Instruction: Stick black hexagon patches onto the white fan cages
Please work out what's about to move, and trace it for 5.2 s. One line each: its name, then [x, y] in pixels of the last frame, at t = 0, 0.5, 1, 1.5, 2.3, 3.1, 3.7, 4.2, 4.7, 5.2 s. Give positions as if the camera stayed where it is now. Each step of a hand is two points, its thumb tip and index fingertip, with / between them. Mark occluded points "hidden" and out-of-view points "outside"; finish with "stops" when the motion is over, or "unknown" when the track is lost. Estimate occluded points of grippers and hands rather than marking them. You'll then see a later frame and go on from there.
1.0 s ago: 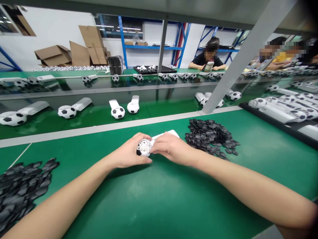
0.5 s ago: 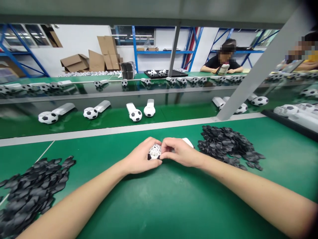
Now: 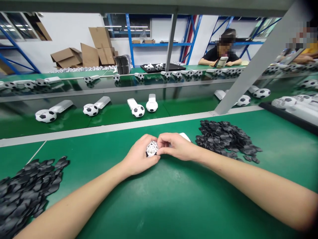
white soccer-ball handheld fan: [156, 147] [172, 107] [264, 103] stops
white soccer-ball handheld fan: [152, 104] [152, 104] [159, 99] [179, 176] [158, 164] [160, 164] [157, 157] [155, 155] [155, 158] [153, 158]
black hexagon patch: hidden hidden hidden hidden [178, 150] [164, 159] [156, 160] [153, 159] stops
black hexagon patch: hidden hidden hidden hidden hidden hidden hidden hidden [171, 160] [164, 161]
left hand: [158, 156]/[161, 145] [156, 143]/[147, 125] [163, 154]/[157, 132] [173, 174]/[174, 137] [163, 163]/[162, 140] [164, 162]/[163, 142] [148, 157]/[166, 143] [148, 157]/[165, 143] [167, 170]/[163, 143] [168, 167]/[162, 144]
right hand: [157, 152]/[161, 151] [180, 119]/[181, 111] [158, 107]/[160, 100] [182, 173]/[169, 152] [179, 151]/[175, 151] [166, 160]/[168, 152] [198, 137]/[198, 138] [181, 157]/[177, 160] [175, 161]/[171, 163] [167, 161]/[169, 161]

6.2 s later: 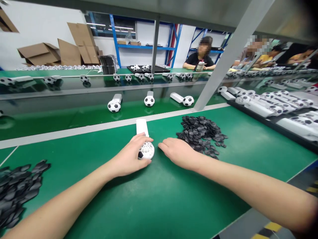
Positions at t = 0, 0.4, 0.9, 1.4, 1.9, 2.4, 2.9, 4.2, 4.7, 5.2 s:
white soccer-ball handheld fan: [145, 143] [147, 143] [147, 142] [142, 142] [146, 142] [147, 142] [148, 142] [152, 104] stops
white soccer-ball handheld fan: hidden hidden hidden hidden [20, 111] [20, 111] [20, 111] [20, 111] [75, 108] [108, 107]
black hexagon patch: hidden [160, 150] [148, 153] [147, 154] [135, 149] [133, 148] hidden hidden hidden hidden
left hand: [147, 160]/[153, 141] [144, 161]/[155, 144] [150, 158]/[154, 145] [151, 157]/[151, 142] [142, 153]/[145, 137] [144, 153]/[146, 138] [145, 152]/[146, 138] [113, 116]/[106, 109] unknown
right hand: [164, 148]/[163, 150] [162, 150]/[160, 152] [150, 154]/[153, 153] [180, 123]/[180, 125] [186, 120]/[184, 121] [151, 148]/[150, 150] [145, 148]/[148, 148] [167, 125]/[163, 113] [192, 129]/[189, 123] [181, 116]/[181, 115]

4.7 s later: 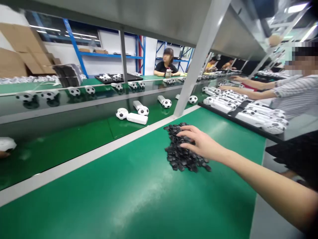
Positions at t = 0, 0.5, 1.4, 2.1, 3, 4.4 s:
white soccer-ball handheld fan: outside [68, 140] [144, 211] [139, 215] [144, 207] [136, 201]
black hexagon patch: hidden hidden [153, 204] [152, 204] [148, 194] [136, 194]
right hand: [181, 143]/[176, 136] [165, 127]/[164, 126] [157, 200]/[159, 202] [161, 200]/[153, 207] [149, 197]/[143, 169] [169, 155]/[169, 159]

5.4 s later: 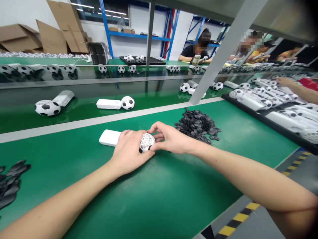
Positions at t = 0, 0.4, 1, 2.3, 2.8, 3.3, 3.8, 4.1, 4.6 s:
black hexagon patch: hidden hidden [160, 144] [149, 153] [147, 154] hidden hidden hidden hidden
black hexagon patch: hidden [170, 150] [170, 150] hidden hidden [169, 152] [143, 150] [139, 150] [140, 148]
left hand: [154, 150]/[148, 137] [150, 153]/[145, 131] [145, 159]/[152, 141] [148, 157]/[154, 146] [151, 160]/[153, 145] [137, 156]/[144, 137] [142, 158]/[145, 139] [146, 155]/[144, 140] [147, 154]/[145, 140]
right hand: [150, 152]/[150, 136] [172, 126]/[171, 125] [164, 141]/[159, 144] [152, 153]/[155, 152] [158, 154]/[159, 151] [171, 153]/[170, 153] [145, 152]/[145, 153] [141, 151]/[144, 149] [142, 149]/[145, 148]

